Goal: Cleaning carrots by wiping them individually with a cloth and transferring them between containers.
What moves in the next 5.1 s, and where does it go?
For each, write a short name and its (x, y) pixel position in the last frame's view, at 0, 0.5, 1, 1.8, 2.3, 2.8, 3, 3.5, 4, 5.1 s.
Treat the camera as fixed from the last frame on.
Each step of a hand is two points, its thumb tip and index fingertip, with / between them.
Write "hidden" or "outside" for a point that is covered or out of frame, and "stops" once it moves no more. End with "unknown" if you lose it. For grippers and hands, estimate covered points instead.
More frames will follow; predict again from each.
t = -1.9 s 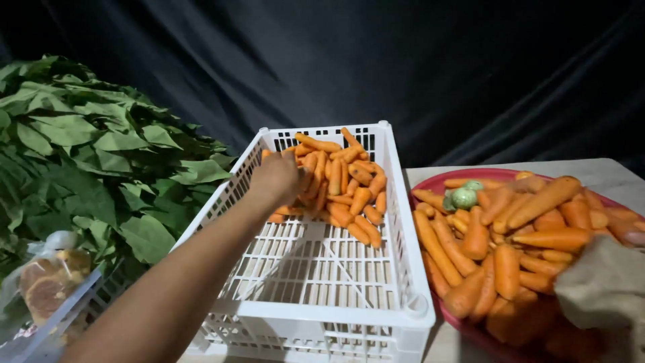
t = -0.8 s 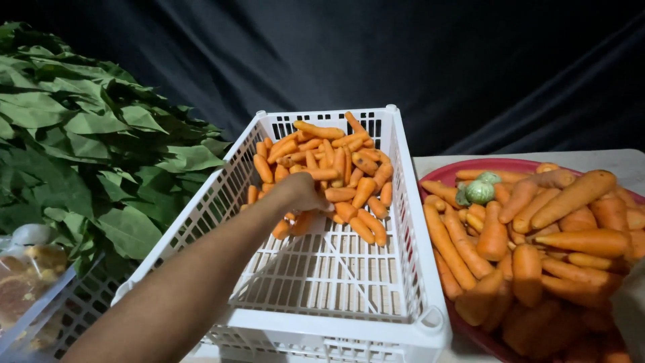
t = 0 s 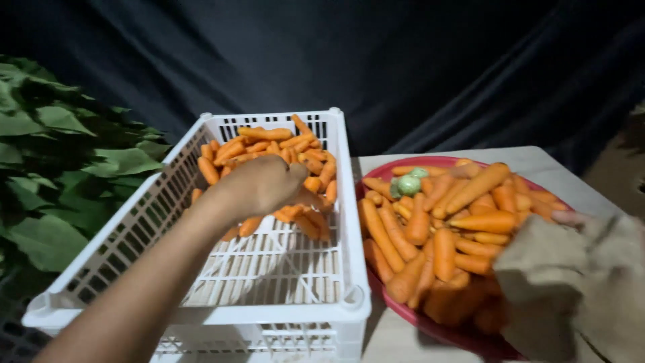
orange carrot: (308, 201) (566, 247) (569, 245) (561, 255) (585, 264) (562, 266) (572, 271) (564, 270) (561, 272) (572, 277)
beige cloth: hidden (591, 302) (574, 292) (586, 282) (593, 303) (582, 277) (599, 288) (595, 302) (594, 307) (600, 309)
left hand: (305, 183)/(287, 198) (568, 275)/(554, 258) (573, 274)/(566, 242) (577, 293)/(566, 242) (595, 297)/(575, 239) (576, 302)/(554, 239) (580, 304)/(569, 249) (556, 282)/(562, 255) (550, 277)/(562, 259) (575, 289)/(576, 253)

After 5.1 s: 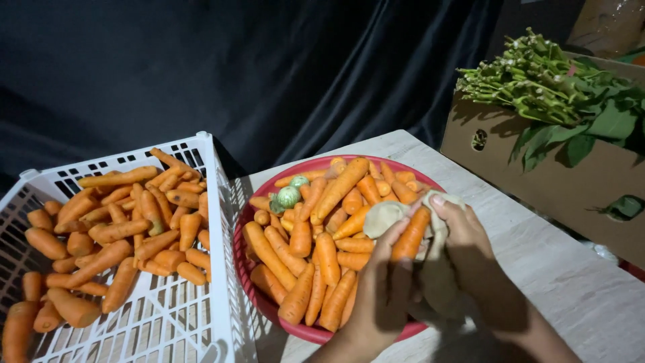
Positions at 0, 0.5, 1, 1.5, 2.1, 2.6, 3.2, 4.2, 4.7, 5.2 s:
orange carrot: (409, 241) (408, 238) (408, 238) (399, 238) stops
left hand: (405, 253)/(407, 219) (407, 257)/(411, 225) (414, 258)/(407, 223) (402, 250)/(400, 224) (391, 249)/(399, 223) (402, 251)/(398, 221) (395, 251)/(400, 227) (398, 248)/(405, 223) (407, 251)/(405, 221) (398, 248)/(406, 221)
right hand: (437, 195)/(415, 207) (436, 193)/(411, 212) (431, 192)/(412, 213) (403, 219)/(397, 208) (414, 219)/(401, 203) (422, 207)/(389, 196) (416, 216)/(390, 200) (411, 205)/(390, 211) (417, 198)/(397, 221) (418, 198)/(391, 203)

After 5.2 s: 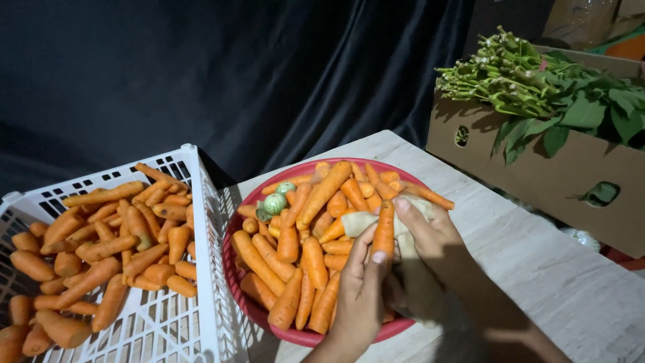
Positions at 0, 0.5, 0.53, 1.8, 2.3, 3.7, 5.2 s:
orange carrot: (383, 238) (369, 232) (369, 233) (374, 237) (370, 238) (383, 245) (371, 244)
beige cloth: (414, 262) (397, 251) (396, 252) (405, 261) (404, 262) (414, 261) (411, 251)
left hand: (380, 249)/(388, 222) (371, 250)/(370, 219) (371, 249)/(371, 219) (378, 248)/(373, 219) (373, 249)/(371, 221) (384, 251)/(382, 219) (372, 253)/(374, 253)
right hand: (397, 199)/(372, 205) (370, 244)/(366, 199) (371, 239)/(370, 199) (377, 223)/(373, 207) (376, 224)/(371, 212) (397, 201)/(386, 204) (430, 185)/(389, 187)

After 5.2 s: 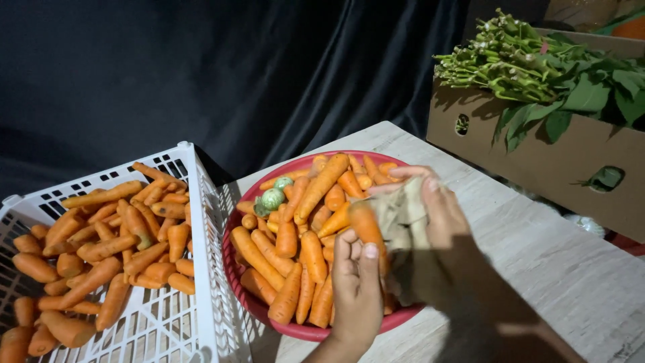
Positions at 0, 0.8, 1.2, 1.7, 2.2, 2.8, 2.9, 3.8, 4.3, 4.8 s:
orange carrot: (369, 236) (394, 237) (386, 233) (363, 228) (392, 237) (364, 230) (366, 230) (380, 243) (380, 241) (387, 243)
beige cloth: (409, 242) (421, 249) (409, 241) (395, 246) (418, 249) (399, 253) (401, 253) (409, 254) (413, 254) (415, 254)
left hand: (370, 245)/(372, 245) (391, 254)/(403, 229) (391, 252)/(384, 220) (370, 243)/(376, 217) (385, 248)/(402, 229) (367, 242)/(381, 238) (370, 241)/(385, 240) (369, 241)/(382, 221) (371, 242)/(382, 213) (382, 245)/(384, 213)
right hand: (426, 174)/(386, 178) (412, 180)/(387, 194) (389, 209)/(383, 170) (382, 241)/(350, 214) (402, 189)/(386, 193) (364, 241)/(353, 200) (366, 232)/(356, 203) (375, 227)/(364, 189) (397, 217)/(366, 192) (381, 213)/(366, 202)

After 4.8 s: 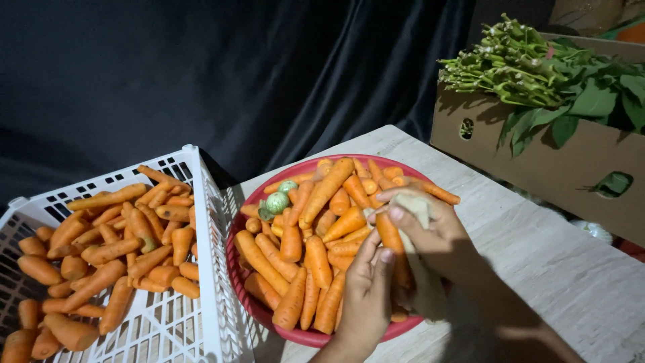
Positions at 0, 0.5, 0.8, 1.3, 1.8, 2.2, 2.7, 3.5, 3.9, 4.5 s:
orange carrot: (393, 247) (388, 247) (391, 244) (390, 244) (407, 257) (401, 253) (400, 253) (382, 249) (370, 251) (378, 254)
beige cloth: (422, 258) (422, 260) (422, 262) (437, 266) (447, 274) (442, 272) (443, 274) (428, 268) (417, 276) (417, 263)
left hand: (388, 249)/(390, 217) (377, 248)/(386, 228) (402, 253)/(395, 228) (376, 249)/(392, 239) (387, 252)/(401, 258) (383, 249)/(397, 257) (387, 255)/(396, 241) (379, 251)/(385, 253) (354, 251)/(357, 240) (361, 247)/(382, 227)
right hand: (387, 217)/(372, 205) (399, 219)/(372, 197) (385, 225)/(371, 210) (420, 199)/(377, 200) (403, 213)/(384, 217) (412, 237)/(386, 229) (417, 216)/(385, 224) (414, 202)/(375, 204) (362, 251)/(348, 221) (393, 220)/(369, 213)

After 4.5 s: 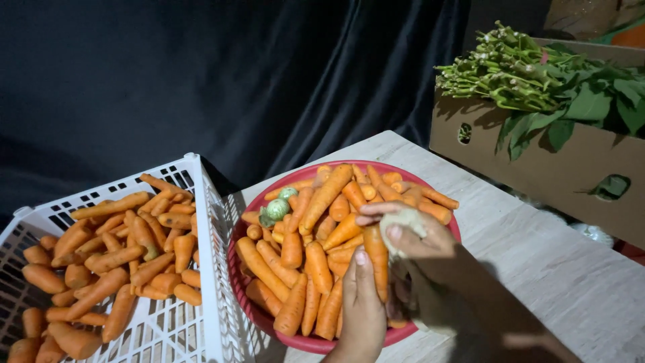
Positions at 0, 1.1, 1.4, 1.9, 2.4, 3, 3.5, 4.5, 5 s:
orange carrot: (377, 259) (381, 264) (378, 261) (386, 253) (387, 250) (396, 252) (398, 263) (401, 258) (397, 244)
beige cloth: (415, 268) (421, 274) (423, 273) (423, 272) (434, 272) (430, 266) (439, 281) stops
left hand: (360, 252)/(381, 233) (362, 253)/(396, 285) (365, 263)/(390, 250) (384, 257)/(380, 230) (386, 265)/(377, 229) (394, 268)/(381, 227) (376, 258)/(386, 268) (375, 257)/(383, 272) (394, 264)/(395, 254)
right hand: (390, 226)/(367, 219) (380, 233)/(364, 228) (393, 223)/(376, 225) (381, 233)/(365, 216) (396, 234)/(371, 199) (398, 211)/(381, 208) (409, 235)/(381, 236) (407, 229)/(385, 232) (411, 191)/(378, 204)

